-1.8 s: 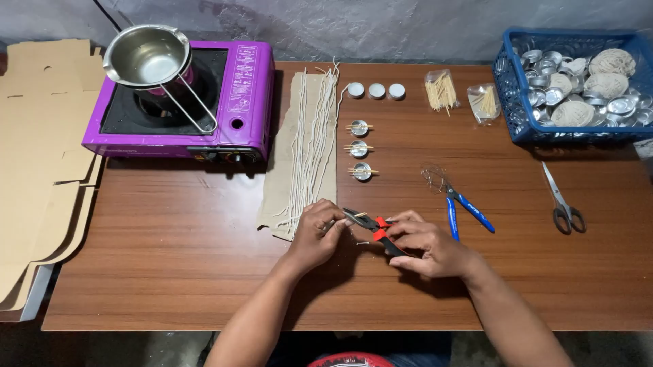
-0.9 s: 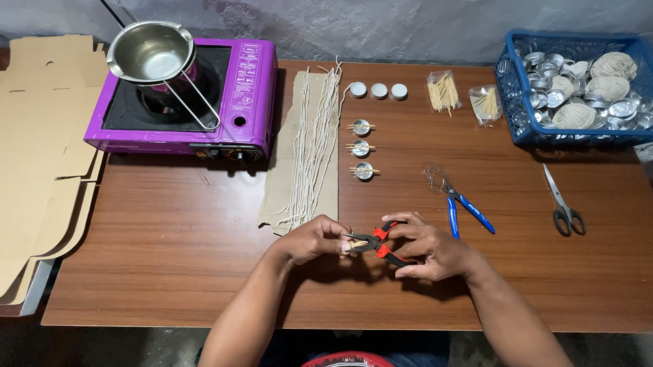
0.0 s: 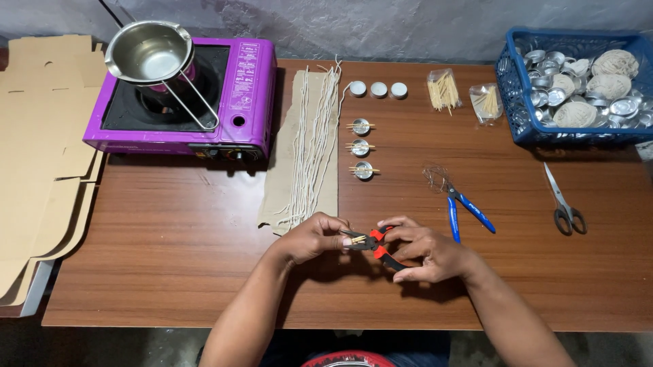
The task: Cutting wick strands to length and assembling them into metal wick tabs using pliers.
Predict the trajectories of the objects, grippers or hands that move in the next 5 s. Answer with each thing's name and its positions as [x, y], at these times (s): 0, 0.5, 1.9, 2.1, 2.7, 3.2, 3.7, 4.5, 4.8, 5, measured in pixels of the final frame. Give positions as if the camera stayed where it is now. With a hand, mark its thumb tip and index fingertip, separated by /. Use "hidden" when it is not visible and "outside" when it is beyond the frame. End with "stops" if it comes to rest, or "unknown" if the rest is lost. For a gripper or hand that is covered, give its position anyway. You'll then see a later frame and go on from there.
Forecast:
red and black needle-nose pliers: [373, 243] [373, 243] [373, 246] [374, 247] [373, 245] [372, 249] [449, 165] [493, 166] stops
bound toothpick pair wick holder: [355, 240] [354, 241] [352, 245] [353, 245] [350, 243] [350, 244] [347, 215] [353, 216] [359, 223] [364, 230]
left hand: [356, 248]/[350, 255] [355, 249]/[348, 256] [353, 253]/[347, 258] [353, 255]/[347, 259] [350, 252]/[344, 256] [349, 254]/[345, 257] [343, 225]/[347, 223] [348, 226]/[347, 229] [348, 228]/[350, 223] [352, 235]/[356, 230]
right hand: [393, 281]/[387, 267] [391, 280]/[385, 264] [391, 276]/[389, 268] [389, 277]/[388, 270] [389, 280]/[388, 270] [388, 283]/[388, 274] [452, 193]/[458, 192] [483, 188]/[500, 203] [436, 188]/[435, 182] [366, 237]/[364, 225]

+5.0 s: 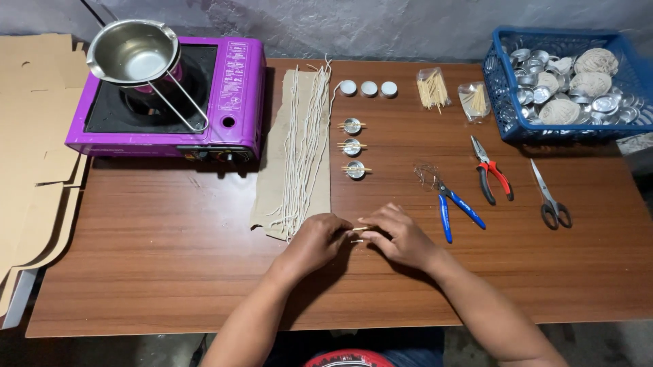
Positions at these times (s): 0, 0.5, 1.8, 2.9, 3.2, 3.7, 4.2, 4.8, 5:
bound toothpick pair wick holder: [359, 228] [359, 229] [368, 221] [372, 222] [371, 223] [372, 227] [369, 229] stops
short white wick piece: [357, 242] [358, 241] [359, 219] [360, 218] [360, 217] [365, 224] [371, 227] [363, 223] [365, 226]
left hand: [347, 234]/[352, 229] [355, 239]/[356, 230] [355, 221]/[359, 217] [359, 222]/[359, 216] [361, 224]/[360, 216] [362, 229]/[365, 221] [366, 234]/[367, 223] [360, 233]/[361, 222] [361, 234]/[360, 223]
right hand: [362, 235]/[360, 224] [363, 230]/[362, 228] [374, 225]/[373, 223] [376, 225]/[378, 225] [376, 228]/[379, 228] [376, 232]/[381, 231] [374, 235]/[376, 232] [382, 229]/[379, 227] [381, 232]/[379, 229]

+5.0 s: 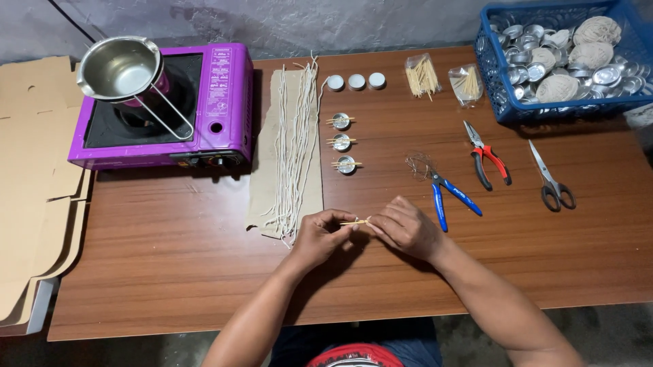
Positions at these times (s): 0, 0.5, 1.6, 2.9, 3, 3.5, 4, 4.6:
bound toothpick pair wick holder: [355, 222] [353, 223] [359, 215] [366, 232] [367, 234] [367, 235] [366, 237] [359, 226]
short white wick piece: [357, 220] [357, 221] [359, 215] [362, 231] [364, 233] [363, 235] [363, 236] [357, 226]
left hand: [353, 228]/[353, 217] [354, 229]/[355, 219] [351, 220]/[352, 216] [354, 230]/[355, 228] [355, 232]/[356, 230] [356, 234]/[358, 231] [357, 235]/[357, 232] [349, 227]/[351, 226]

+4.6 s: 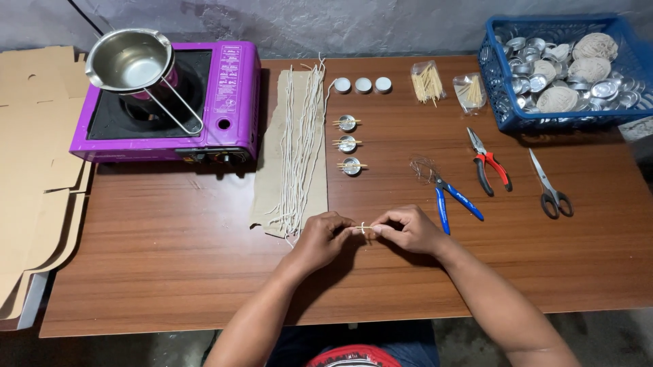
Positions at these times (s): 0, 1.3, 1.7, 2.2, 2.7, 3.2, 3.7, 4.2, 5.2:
bound toothpick pair wick holder: [364, 227] [368, 219] [369, 219] [354, 208] [353, 206] [355, 204] [356, 208] [358, 213] [361, 212]
short white wick piece: [362, 227] [366, 219] [366, 220] [351, 209] [350, 207] [352, 205] [353, 209] [355, 214] [357, 213]
aluminium tealight cup: hidden hidden hidden hidden hidden hidden [420, 132] [379, 128] [375, 126]
left hand: [354, 229]/[356, 227] [359, 229]/[359, 217] [355, 226]/[357, 219] [342, 214]/[346, 208] [350, 218]/[346, 202] [349, 214]/[345, 202] [349, 220]/[347, 203] [352, 222]/[352, 209] [349, 219]/[350, 211]
right hand: [375, 229]/[371, 230] [378, 221]/[376, 222] [381, 220]/[378, 221] [455, 162]/[455, 154] [514, 85]/[514, 81] [521, 77]/[514, 78] [421, 127]/[421, 125] [373, 137]/[376, 115] [372, 214]/[368, 211]

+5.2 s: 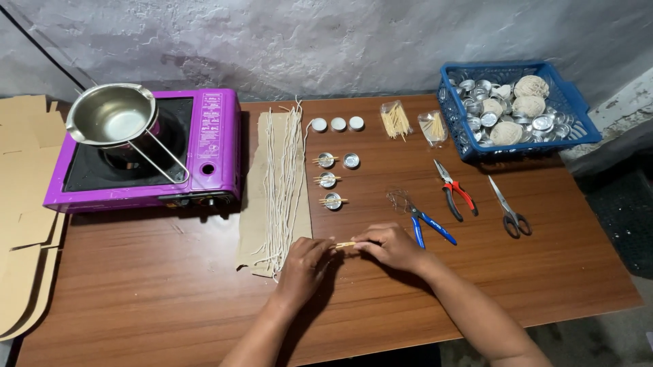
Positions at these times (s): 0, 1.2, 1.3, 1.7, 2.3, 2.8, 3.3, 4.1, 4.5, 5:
bound toothpick pair wick holder: [345, 245] [352, 158] stops
short white wick piece: [341, 246] [351, 159] stops
black-handled scissors: [508, 211] [508, 211] [508, 211] [508, 211] [508, 211] [508, 211] [508, 211] [507, 228] [482, 230] [345, 297]
left hand: [334, 253]/[334, 244] [344, 266]/[339, 261] [343, 265]/[338, 261] [343, 266]/[339, 257] [275, 226]/[269, 216] [259, 254]/[259, 248] [267, 266]/[265, 258] [280, 250]/[283, 241] [292, 262]/[294, 257] [308, 269]/[305, 269]
right hand: [355, 246]/[352, 243] [363, 160]/[363, 155] [363, 160]/[362, 154] [365, 163]/[365, 151] [350, 175]/[352, 152] [367, 175]/[369, 148] [483, 200]/[482, 192] [512, 226]/[506, 217] [474, 234]/[483, 215] [354, 302]/[348, 299]

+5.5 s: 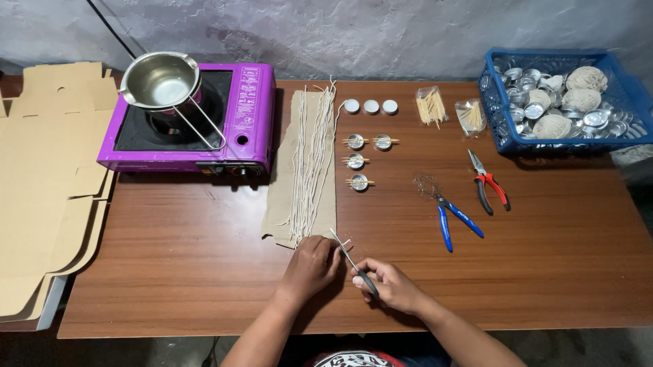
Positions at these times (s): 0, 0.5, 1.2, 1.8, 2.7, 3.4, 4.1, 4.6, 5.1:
black-handled scissors: [356, 268] [358, 267] [361, 274] [365, 278] [535, 200] stops
pair of loose toothpicks: hidden hidden hidden hidden hidden hidden hidden [438, 120] [441, 135]
left hand: [337, 250]/[336, 248] [339, 249]/[337, 248] [341, 253]/[340, 251] [325, 237]/[324, 236] [314, 232]/[314, 224] [305, 206]/[305, 198] [302, 202]/[300, 194] [302, 202]/[301, 194] [306, 205]/[305, 197]
right hand: [355, 281]/[354, 279] [356, 282]/[357, 279] [355, 286]/[359, 288] [361, 289]/[355, 269] [536, 213]/[544, 195] [474, 170]/[473, 166] [428, 126]/[431, 125] [438, 127]/[435, 129] [452, 148]/[449, 147]

